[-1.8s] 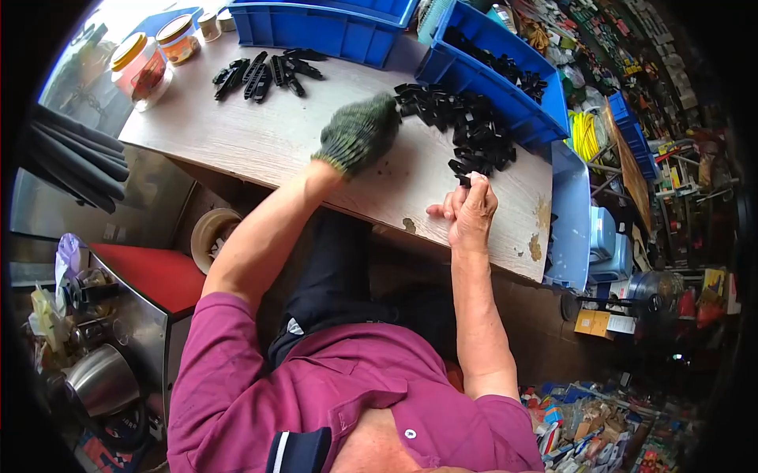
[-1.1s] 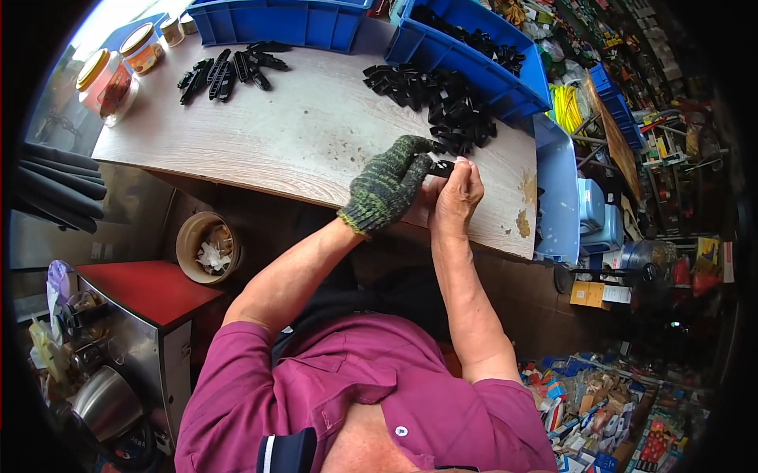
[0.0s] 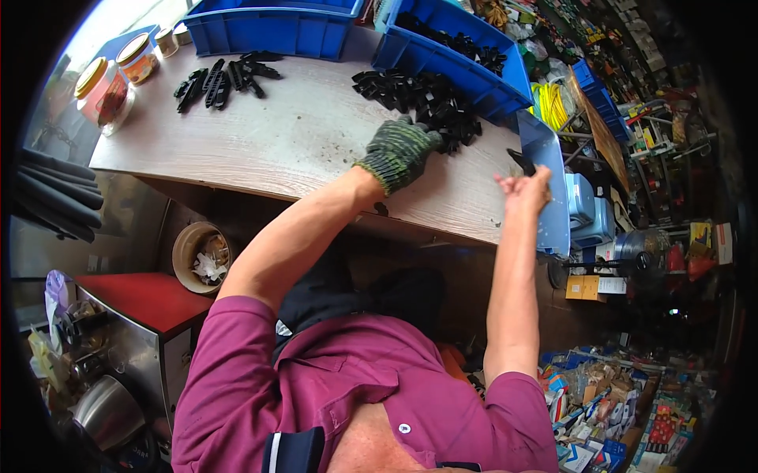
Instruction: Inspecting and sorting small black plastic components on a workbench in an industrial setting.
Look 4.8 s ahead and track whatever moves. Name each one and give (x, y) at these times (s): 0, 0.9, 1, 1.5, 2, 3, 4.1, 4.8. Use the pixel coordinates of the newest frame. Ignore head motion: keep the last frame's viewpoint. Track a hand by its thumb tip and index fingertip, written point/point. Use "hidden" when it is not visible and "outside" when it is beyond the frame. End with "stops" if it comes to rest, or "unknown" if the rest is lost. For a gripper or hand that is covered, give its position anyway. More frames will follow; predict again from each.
long black plastic part: (253, 85) (253, 85) (253, 85) (310, 110) (355, 123) (431, 184) hidden hidden
left hand: (424, 147)/(436, 139) (444, 176)/(440, 152) (414, 164)/(413, 134) (299, 112)/(309, 100) (345, 130)/(340, 122) (417, 182)/(421, 173) (444, 186)/(442, 166) (438, 184)/(438, 167)
right hand: (541, 165)/(529, 174) (447, 160)/(432, 158) (451, 157)/(437, 169) (454, 158)/(440, 176) (459, 162)/(445, 182) (453, 170)/(446, 187) (457, 175)/(454, 193) (488, 152)/(490, 157)

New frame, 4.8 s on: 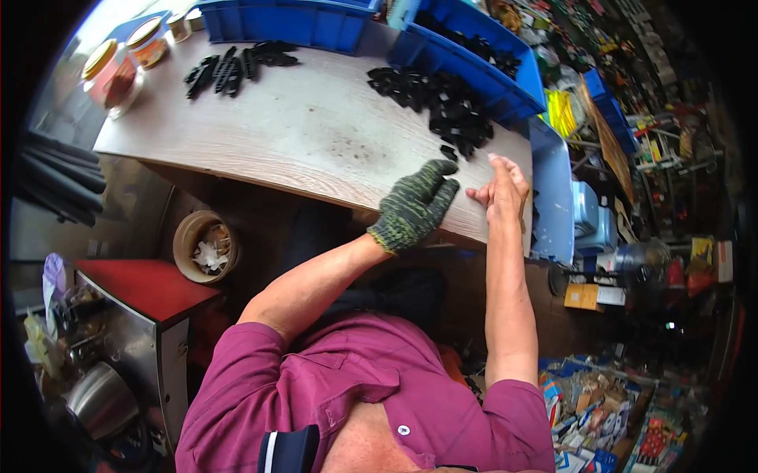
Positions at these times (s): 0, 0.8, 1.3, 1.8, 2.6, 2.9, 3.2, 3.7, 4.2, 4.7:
long black plastic part: (250, 64) (250, 64) (250, 64) (250, 64) (271, 85) (405, 166) (434, 179) (491, 171) (532, 167) hidden
small black plastic clip: hidden hidden hidden (433, 170) (437, 169) (448, 169) (446, 172) hidden hidden hidden
left hand: (450, 185)/(450, 168) (452, 176)/(440, 159) (442, 181)/(435, 170) (416, 183)/(415, 173) (266, 94)/(261, 91) (394, 174)/(396, 160) (422, 181)/(420, 166) (441, 179)/(438, 161) (319, 63)/(319, 53) (345, 92)/(349, 79)
right hand: (501, 156)/(502, 161) (458, 151)/(453, 161) (450, 152)/(443, 164) (440, 154)/(435, 176) (450, 155)/(439, 177) (463, 159)/(442, 171) (464, 164)/(443, 170) (459, 172)/(450, 185) (549, 172)/(534, 188) (480, 144)/(482, 156)

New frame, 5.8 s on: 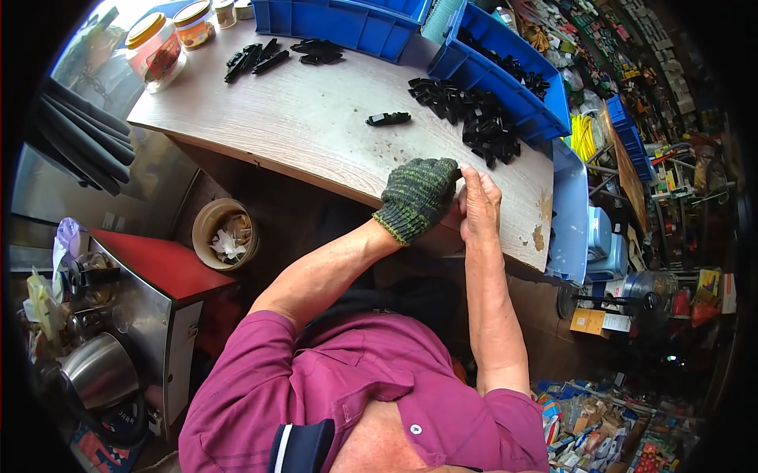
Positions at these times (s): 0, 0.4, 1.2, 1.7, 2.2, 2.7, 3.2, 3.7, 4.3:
long black plastic part: (388, 118) (401, 117) (458, 183) (509, 188) (546, 193) hidden hidden hidden hidden
small black plastic clip: hidden hidden hidden hidden hidden hidden (497, 171) (456, 177) (455, 177)
left hand: (452, 182)/(449, 176) (409, 134)/(398, 109) (449, 182)/(450, 171) (469, 192)/(469, 173) (332, 56)/(329, 47) (374, 76)/(370, 59) (397, 117)/(398, 101) (452, 177)/(456, 162) (408, 117)/(399, 99)
right hand: (468, 164)/(465, 179) (470, 165)/(460, 184) (484, 179)/(467, 187) (484, 182)/(478, 197) (568, 195)/(560, 199) (486, 160)/(495, 169) (501, 166)/(497, 178) (461, 170)/(450, 185) (467, 164)/(459, 183)

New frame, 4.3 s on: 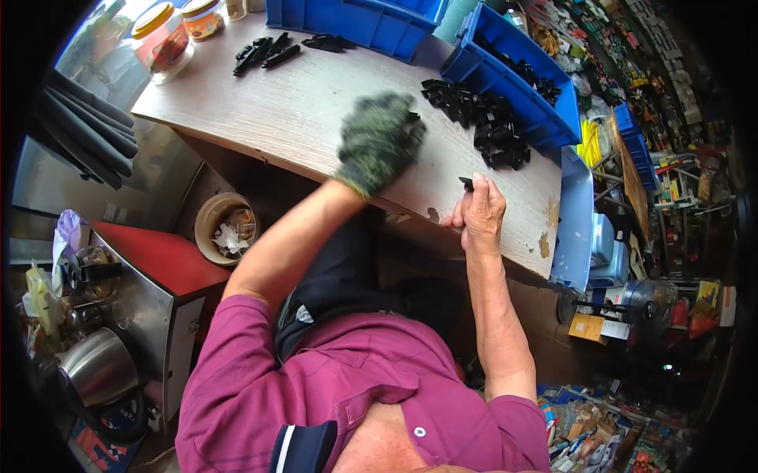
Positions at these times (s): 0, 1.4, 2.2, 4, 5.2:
long black plastic part: (412, 117) (477, 196) hidden hidden hidden
small black plastic clip: (467, 183) (484, 196) hidden hidden hidden
small black plastic clip: hidden hidden (500, 165) (464, 178) (469, 188)
left hand: (423, 121)/(415, 101) (468, 197)/(472, 173) (468, 203)/(469, 180) (374, 94)/(380, 81) (457, 192)/(463, 167)
right hand: (479, 171)/(470, 189) (492, 187)/(485, 202) (484, 159)/(490, 163) (478, 171)/(466, 183) (480, 184)/(472, 195)

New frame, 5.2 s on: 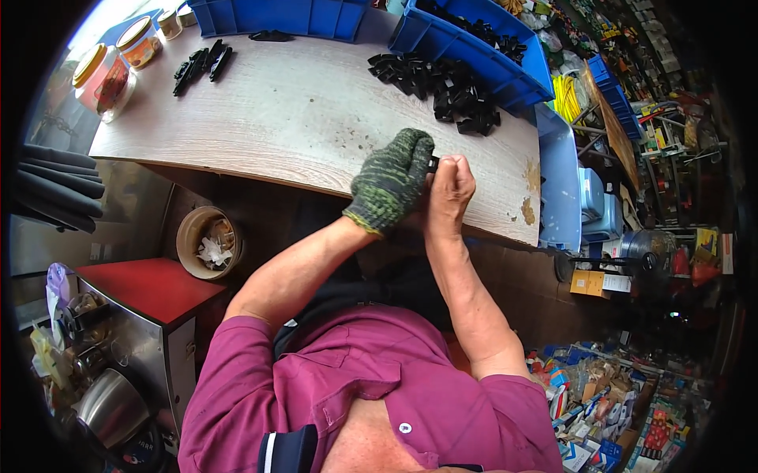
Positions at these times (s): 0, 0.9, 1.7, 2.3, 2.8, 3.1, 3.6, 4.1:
long black plastic part: (271, 37) (271, 37) (271, 37) (313, 60) (354, 87) (427, 147) (434, 149) (534, 149)
small black plastic clip: hidden hidden (430, 131) (424, 135) (437, 135) (440, 142) (439, 148) hidden
left hand: (422, 169)/(424, 142) (436, 177)/(433, 155) (423, 124)/(419, 126) (278, 39)/(275, 27) (347, 96)/(347, 87) (414, 147)/(414, 141) (430, 153)/(426, 132) (436, 150)/(431, 137)
right hand: (446, 158)/(438, 170) (463, 92)/(465, 107) (439, 123)/(433, 134) (437, 122)/(430, 140) (450, 125)/(440, 146) (456, 134)/(444, 145) (450, 140)/(444, 157) (547, 145)/(536, 156)

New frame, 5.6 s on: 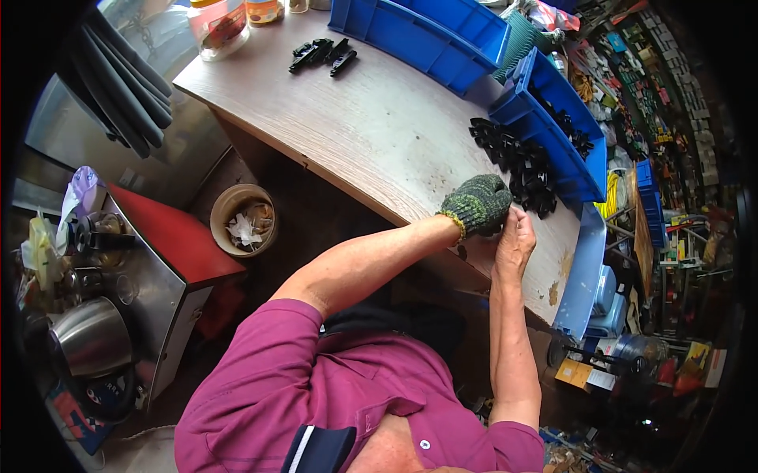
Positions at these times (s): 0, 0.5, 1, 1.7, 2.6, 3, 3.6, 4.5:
long black plastic part: (343, 63) (360, 67) (377, 72) (414, 86) (464, 163) (496, 223) stops
left hand: (497, 212)/(495, 206) (359, 49)/(343, 54) (372, 63)/(370, 53) (408, 80)/(391, 78) (455, 165)/(450, 154) (486, 217)/(490, 206) (486, 215)/(489, 208) (489, 219)/(496, 209)
right hand: (513, 208)/(505, 208) (517, 208)/(501, 222) (516, 210)/(500, 223) (514, 212)/(500, 224) (519, 216)/(503, 227) (521, 218)/(504, 230) (518, 219)/(505, 233) (516, 222)/(505, 238)

